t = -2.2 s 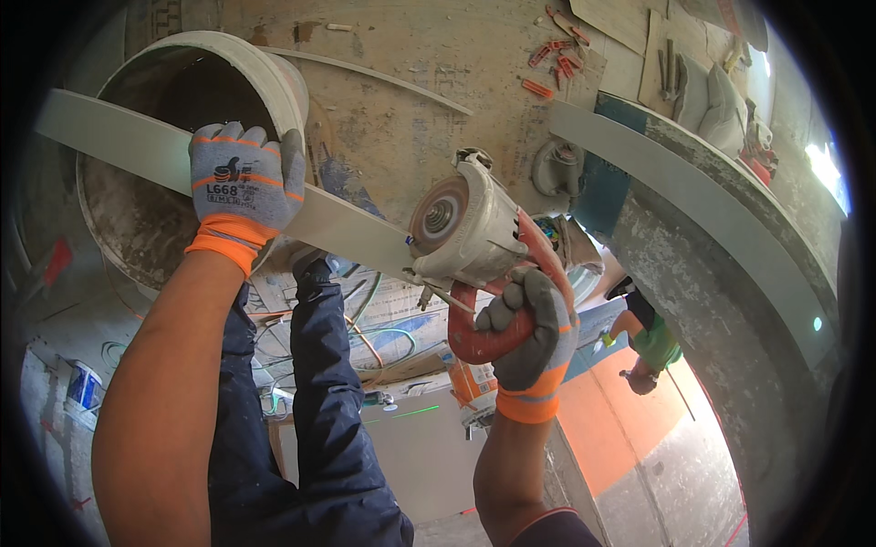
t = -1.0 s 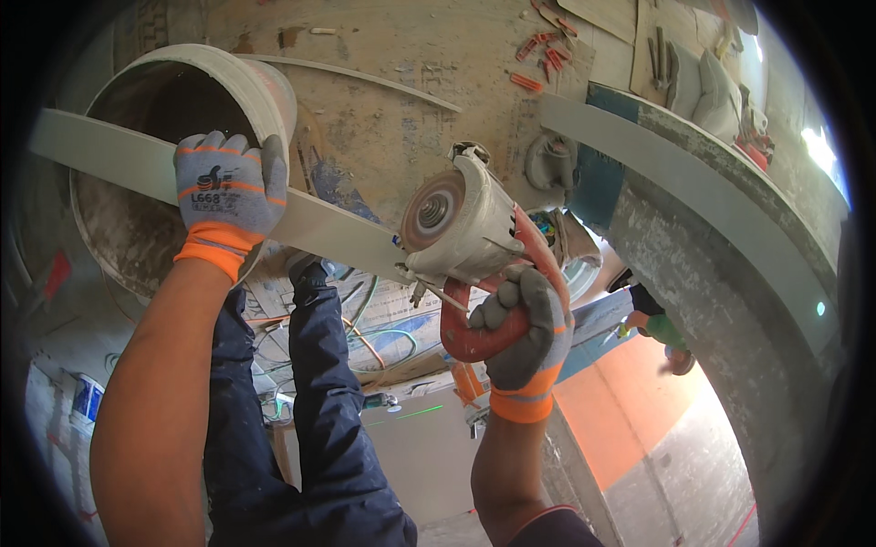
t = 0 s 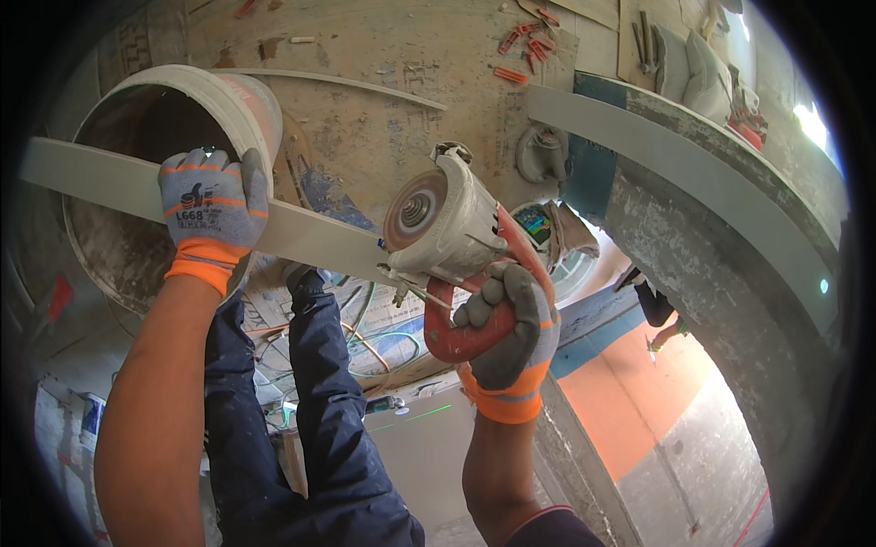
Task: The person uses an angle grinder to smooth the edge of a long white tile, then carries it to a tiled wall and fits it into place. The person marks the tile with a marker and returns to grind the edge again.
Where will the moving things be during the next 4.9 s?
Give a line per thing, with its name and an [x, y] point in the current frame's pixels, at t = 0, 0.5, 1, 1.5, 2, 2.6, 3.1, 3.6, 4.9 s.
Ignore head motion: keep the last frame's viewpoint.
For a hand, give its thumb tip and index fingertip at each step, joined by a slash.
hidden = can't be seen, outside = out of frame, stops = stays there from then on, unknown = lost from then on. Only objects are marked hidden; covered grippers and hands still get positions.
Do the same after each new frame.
angle grinder with red handle: [456, 239] [454, 236] [458, 234] [460, 234] [459, 233] [461, 237] [460, 238] [459, 238] [476, 252]
right hand: [499, 284]/[502, 230] [491, 282]/[502, 227] [489, 280]/[501, 227] [488, 283]/[503, 235] [481, 274]/[502, 221] [496, 282]/[501, 237] [499, 269]/[505, 219] [506, 263]/[506, 214] [541, 275]/[523, 234]

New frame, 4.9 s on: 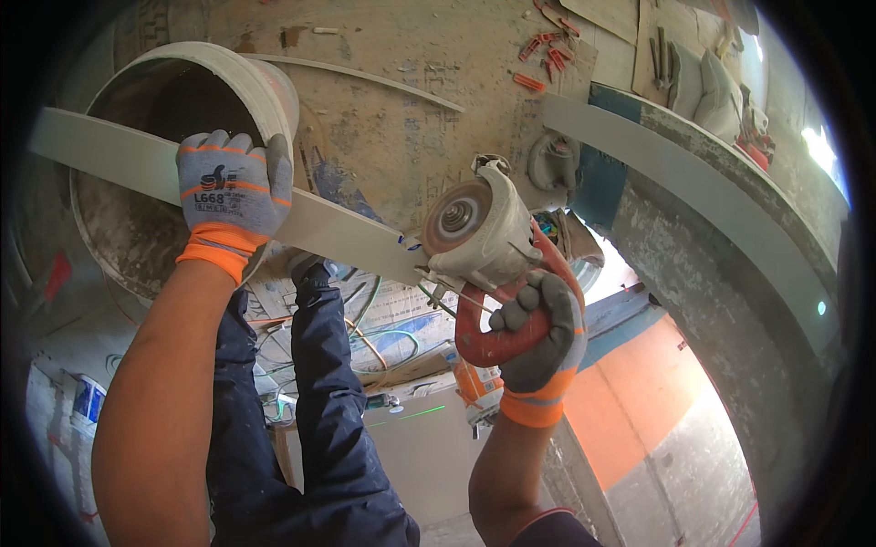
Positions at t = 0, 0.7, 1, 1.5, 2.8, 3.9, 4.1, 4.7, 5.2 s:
left hand: [276, 150]/[252, 165] [278, 151]/[255, 167] [281, 151]/[255, 170] [281, 153]/[257, 171] [284, 155]/[261, 168] [296, 156]/[271, 172] stops

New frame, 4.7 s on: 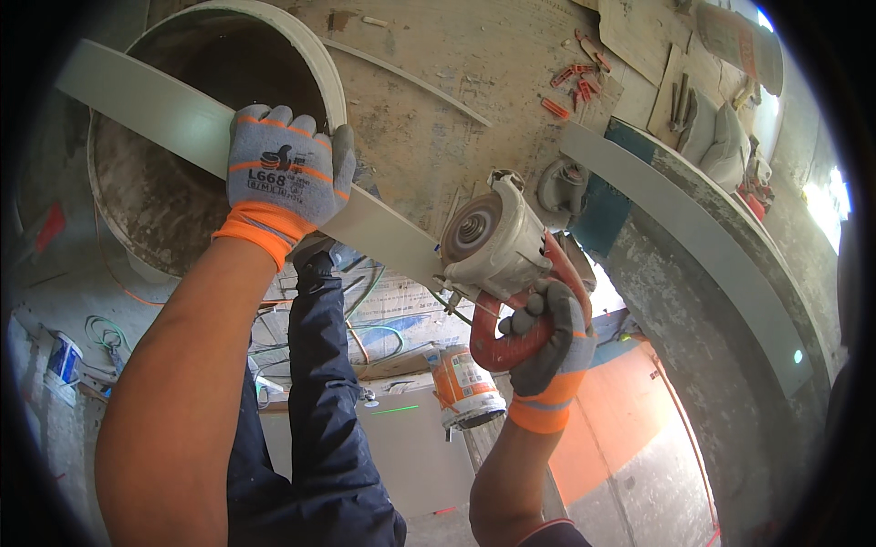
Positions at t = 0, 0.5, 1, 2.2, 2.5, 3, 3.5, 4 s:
right hand: [563, 290]/[556, 253] [561, 296]/[550, 266] [563, 294]/[550, 262] [557, 298]/[558, 258] [567, 286]/[552, 271] [562, 285]/[539, 282] [555, 297]/[553, 258] [549, 302]/[554, 259]

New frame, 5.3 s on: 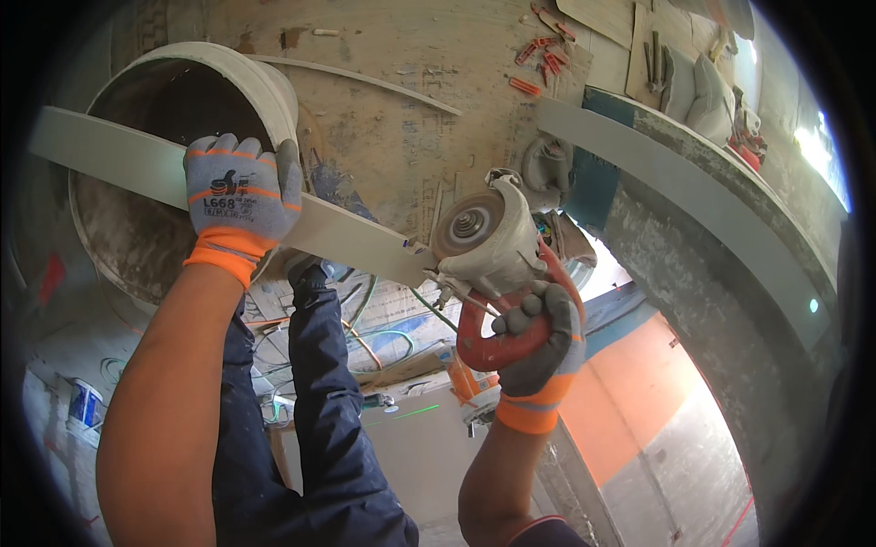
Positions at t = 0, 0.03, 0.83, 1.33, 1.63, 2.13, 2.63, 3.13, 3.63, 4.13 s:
angle grinder with red handle: [498, 261] [498, 261] [490, 260] [487, 260] [487, 260] [486, 260] [489, 255] [490, 257] [485, 259] [476, 234]
long white tile: [168, 171] [168, 170] [173, 172] [178, 175] [181, 177] [183, 176] [182, 177] [186, 177] [185, 176] [166, 173]
left hand: [287, 157]/[263, 172] [287, 156]/[263, 170] [293, 157]/[267, 176] [298, 163]/[271, 175] [299, 163]/[273, 179] [300, 165]/[277, 178] [301, 164]/[277, 179] [305, 164]/[280, 184] [303, 167]/[280, 183] [284, 164]/[258, 174]
right hand: [562, 290]/[544, 252] [560, 289]/[541, 253] [551, 283]/[537, 244] [551, 282]/[532, 241] [550, 283]/[535, 244] [550, 284]/[535, 244] [549, 278]/[540, 239] [551, 281]/[539, 243] [544, 282]/[537, 241] [529, 247]/[518, 224]

